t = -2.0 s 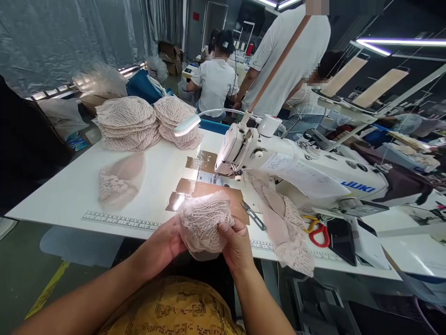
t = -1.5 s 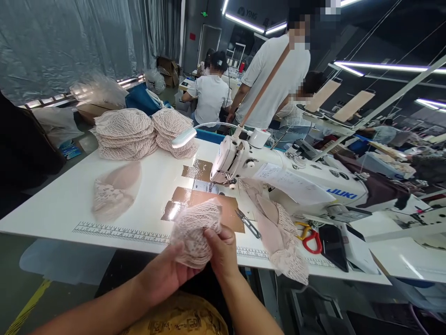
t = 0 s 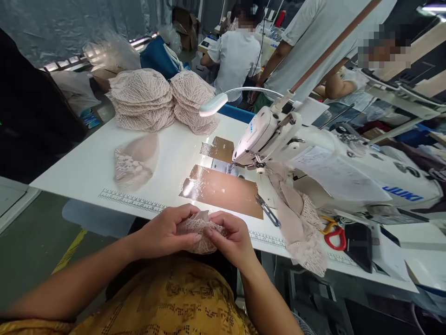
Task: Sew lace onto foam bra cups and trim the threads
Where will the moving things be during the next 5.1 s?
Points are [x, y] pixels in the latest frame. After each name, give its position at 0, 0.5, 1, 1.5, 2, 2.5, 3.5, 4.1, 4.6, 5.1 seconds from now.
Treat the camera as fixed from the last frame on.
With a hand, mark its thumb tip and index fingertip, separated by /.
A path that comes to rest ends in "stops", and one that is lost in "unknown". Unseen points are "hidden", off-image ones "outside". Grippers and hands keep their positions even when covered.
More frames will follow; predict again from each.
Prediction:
pale pink foam bra cup with lace: [201, 232] [200, 230] [200, 233] [205, 230] [210, 230] [212, 217] [211, 166] [215, 158] [219, 158] [213, 165]
left hand: [199, 235]/[201, 226] [197, 226]/[200, 222] [196, 222]/[202, 223] [201, 215]/[200, 223] [209, 228]/[206, 214] [223, 200]/[215, 205] [230, 181]/[226, 186] [230, 174]/[232, 175] [215, 189]/[222, 192] unknown
right hand: [205, 228]/[205, 231] [204, 221]/[204, 226] [202, 220]/[204, 226] [212, 216]/[210, 210] [217, 213]/[219, 218] [223, 201]/[224, 206] [234, 189]/[226, 190] [236, 185]/[227, 178] [241, 183]/[230, 177] [236, 183]/[227, 177]

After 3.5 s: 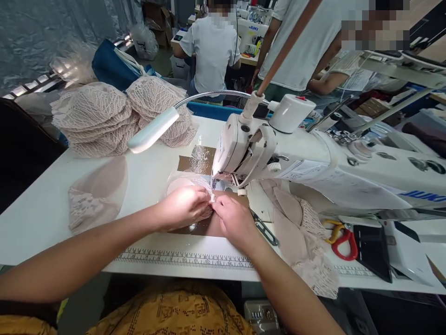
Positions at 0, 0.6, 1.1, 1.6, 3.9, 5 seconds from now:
pale pink foam bra cup with lace: [183, 194] [188, 180] [191, 182] [188, 189] [90, 233] [90, 233]
pale pink foam bra cup with lace: [98, 195] [98, 195] [98, 195] [98, 195] hidden [192, 268]
left hand: [211, 205]/[209, 209] [211, 194]/[215, 192] [194, 219]/[203, 218] unknown
right hand: [219, 210]/[211, 210] [221, 203]/[211, 195] [226, 201]/[214, 194] [221, 201]/[211, 195] [170, 288]/[167, 226] [196, 256]/[192, 231]

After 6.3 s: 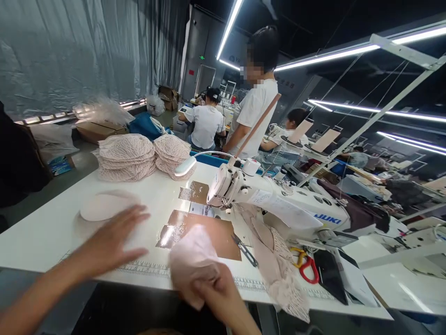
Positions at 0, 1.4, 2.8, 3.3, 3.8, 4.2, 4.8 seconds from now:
pale pink foam bra cup with lace: [194, 260] [180, 261] [186, 267] [192, 270] [192, 265] [191, 275] [189, 275]
left hand: [139, 244]/[145, 216] [177, 258]/[167, 277] [172, 265]/[184, 273] [173, 264]/[178, 227] [171, 259]/[181, 242] [178, 239]/[178, 253] [181, 255]/[180, 269]
right hand: [200, 281]/[197, 278] [191, 259]/[187, 244] [202, 254]/[205, 259] [199, 253]/[187, 246] [199, 253]/[191, 245] [190, 268]/[186, 266] [195, 262]/[198, 232]

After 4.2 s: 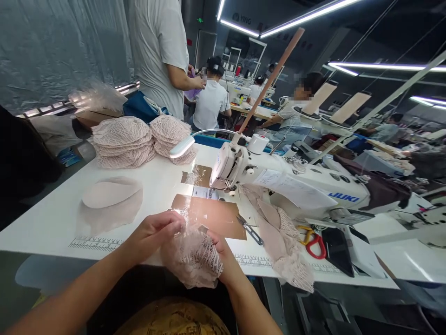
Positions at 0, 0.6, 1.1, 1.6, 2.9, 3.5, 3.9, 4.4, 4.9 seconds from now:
pale pink foam bra cup with lace: [194, 257] [192, 257] [188, 266] [175, 249] [184, 259] [183, 258] [183, 258] [187, 260] [212, 260]
left hand: [179, 224]/[180, 237] [183, 238]/[183, 251] [185, 243]/[179, 257] [166, 219]/[161, 237] [181, 235]/[169, 248] [187, 235]/[186, 241] [189, 234]/[188, 242] [187, 252]/[188, 254] [178, 242]/[189, 240]
right hand: [193, 251]/[190, 248] [199, 244]/[201, 216] [195, 246]/[186, 242] [207, 259]/[204, 264] [189, 237]/[195, 243] [192, 234]/[194, 240] [193, 234]/[195, 241] [194, 241]/[197, 246] [230, 227]/[227, 226]

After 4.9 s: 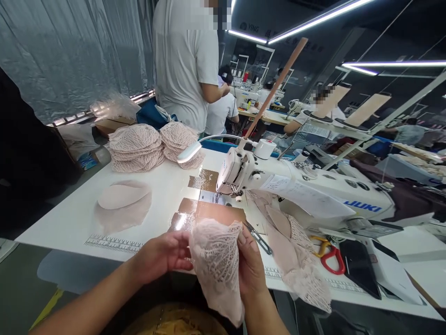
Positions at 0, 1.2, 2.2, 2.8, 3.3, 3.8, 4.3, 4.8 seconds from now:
pale pink foam bra cup with lace: [217, 265] [206, 250] [197, 262] [195, 284] [191, 280] [192, 282] [193, 283] [194, 279]
left hand: [184, 245]/[194, 244] [204, 281]/[214, 263] [177, 227]/[189, 234] [188, 267]/[199, 228] [197, 267]/[189, 268] [196, 261]/[188, 271] [201, 257]/[191, 266] [202, 258]/[189, 267]
right hand: [236, 233]/[233, 232] [231, 229]/[231, 225] [223, 240]/[221, 234] [207, 259]/[209, 262] [200, 263]/[204, 267] [200, 265]/[203, 267] [202, 261]/[208, 264] [202, 261]/[208, 263]

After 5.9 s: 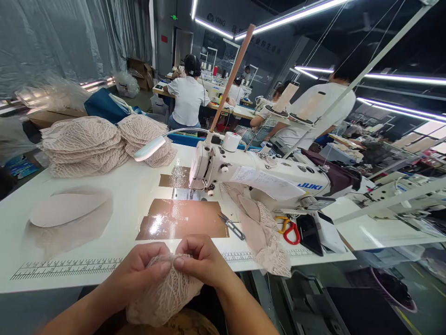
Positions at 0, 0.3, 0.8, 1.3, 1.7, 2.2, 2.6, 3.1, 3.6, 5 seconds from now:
pale pink foam bra cup with lace: [164, 294] [140, 241] [169, 202] [167, 204] [169, 196] [168, 194] [168, 193] [161, 190] [163, 223] [165, 228]
left hand: [172, 262]/[164, 274] [135, 209]/[136, 212] [187, 215]/[185, 220] unknown
right hand: [170, 269]/[179, 263] [195, 231]/[195, 233] [205, 211]/[199, 212] [200, 217]/[189, 211] [200, 211]/[190, 202] [200, 210]/[190, 202] [199, 212]/[190, 205] [200, 212]/[191, 206] [190, 218]/[185, 216] [191, 218]/[188, 218]

